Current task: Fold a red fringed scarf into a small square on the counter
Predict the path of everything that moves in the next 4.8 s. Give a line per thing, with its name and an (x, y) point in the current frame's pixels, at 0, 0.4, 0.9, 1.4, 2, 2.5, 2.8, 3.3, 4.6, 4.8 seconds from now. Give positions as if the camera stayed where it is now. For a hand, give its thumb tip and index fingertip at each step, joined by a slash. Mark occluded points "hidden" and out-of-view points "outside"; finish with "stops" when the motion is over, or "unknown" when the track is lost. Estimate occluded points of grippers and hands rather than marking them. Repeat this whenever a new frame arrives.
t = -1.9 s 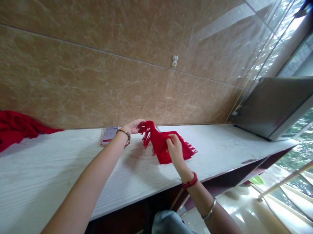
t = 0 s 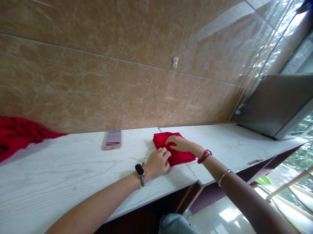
red fringed scarf: (173, 150) (175, 148) (173, 151) (172, 151) (161, 156) (88, 182) (87, 181) (85, 184) (89, 183) (89, 183)
left hand: (167, 162)/(170, 159) (170, 160)/(171, 159) (169, 164)/(167, 152) (166, 152)/(165, 144) (155, 152)/(154, 144) (73, 175)/(86, 161) (82, 165)/(92, 152) (79, 170)/(81, 155) (89, 172)/(92, 155) (89, 172)/(91, 155)
right hand: (172, 145)/(167, 146) (192, 144)/(188, 149) (169, 141)/(166, 138) (171, 141)/(169, 137) (159, 145)/(158, 139) (92, 166)/(100, 152) (116, 148)/(115, 143) (94, 166)/(91, 169) (97, 155)/(93, 156) (103, 153)/(102, 155)

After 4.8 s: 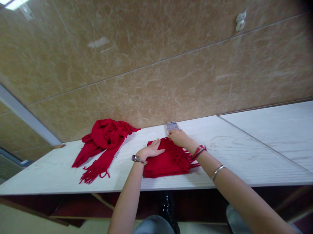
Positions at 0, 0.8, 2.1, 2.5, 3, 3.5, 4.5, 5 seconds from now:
right hand: (171, 138)/(170, 140) (179, 135)/(178, 138) (170, 139)/(164, 133) (168, 141)/(161, 136) (171, 137)/(168, 139) (174, 135)/(172, 137) (170, 147)/(167, 150) (184, 143)/(182, 148)

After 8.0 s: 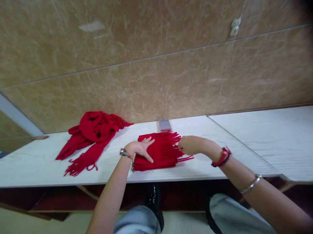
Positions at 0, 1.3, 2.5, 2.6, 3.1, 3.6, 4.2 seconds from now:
left hand: (152, 165)/(155, 140) (167, 160)/(168, 153) (146, 153)/(154, 145) (141, 155)/(150, 145) (150, 165)/(156, 149) (160, 158)/(156, 146) (150, 151)/(154, 144)

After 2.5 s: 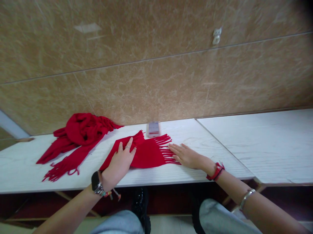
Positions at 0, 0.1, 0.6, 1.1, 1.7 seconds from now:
left hand: (128, 158)/(138, 149) (123, 159)/(134, 149) (133, 170)/(140, 153) (142, 163)/(140, 150) (135, 155)/(140, 147)
right hand: (174, 156)/(168, 148) (177, 156)/(171, 148) (192, 157)/(185, 151) (158, 152)/(156, 140) (155, 153)/(155, 144)

